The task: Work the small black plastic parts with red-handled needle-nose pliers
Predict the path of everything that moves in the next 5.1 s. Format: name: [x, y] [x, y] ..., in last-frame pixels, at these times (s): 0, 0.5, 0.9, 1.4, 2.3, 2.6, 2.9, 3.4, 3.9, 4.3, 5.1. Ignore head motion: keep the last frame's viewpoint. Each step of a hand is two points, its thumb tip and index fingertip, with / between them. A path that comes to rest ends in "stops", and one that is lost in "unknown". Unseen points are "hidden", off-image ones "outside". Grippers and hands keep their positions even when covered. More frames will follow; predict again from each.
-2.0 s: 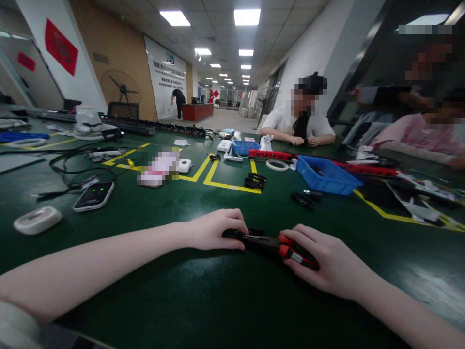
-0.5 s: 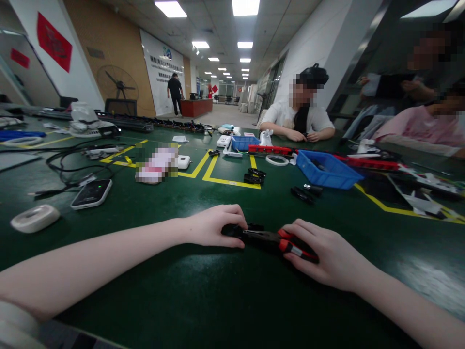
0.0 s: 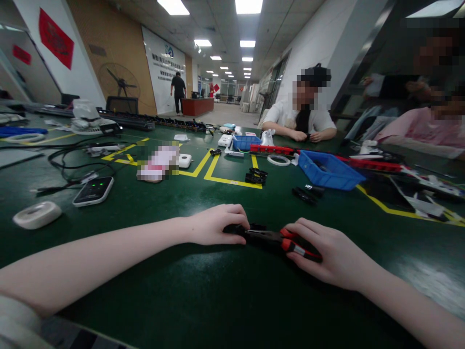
right hand: [290, 250]/[283, 233] [291, 250]/[284, 234] [290, 249]/[283, 230] [292, 245]/[286, 223] [291, 243]/[285, 224] [292, 245]/[288, 226] [292, 243]/[287, 223] [290, 244]/[285, 223] [291, 246]/[285, 229] stops

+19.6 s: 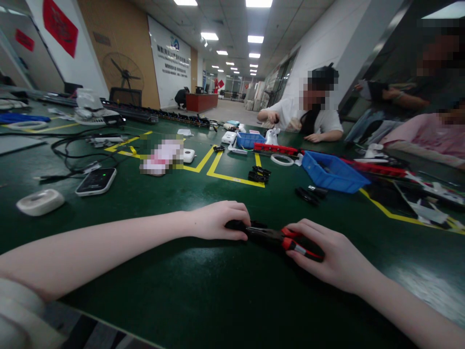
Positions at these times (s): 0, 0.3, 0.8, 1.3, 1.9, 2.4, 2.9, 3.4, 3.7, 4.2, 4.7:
right hand: [291, 248]/[283, 233] [291, 248]/[283, 233] [291, 249]/[286, 231] stops

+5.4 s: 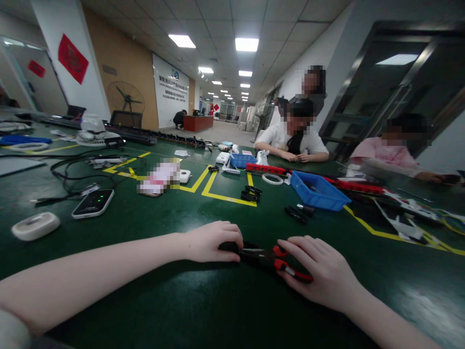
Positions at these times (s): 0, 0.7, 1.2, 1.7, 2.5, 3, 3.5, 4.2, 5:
right hand: [285, 264]/[278, 243] [282, 261]/[276, 243] [282, 260]/[277, 244] [282, 262]/[277, 244] [283, 266]/[277, 245] [283, 268]/[274, 248] [282, 264]/[276, 242] [279, 265]/[272, 241] [279, 269]/[271, 250]

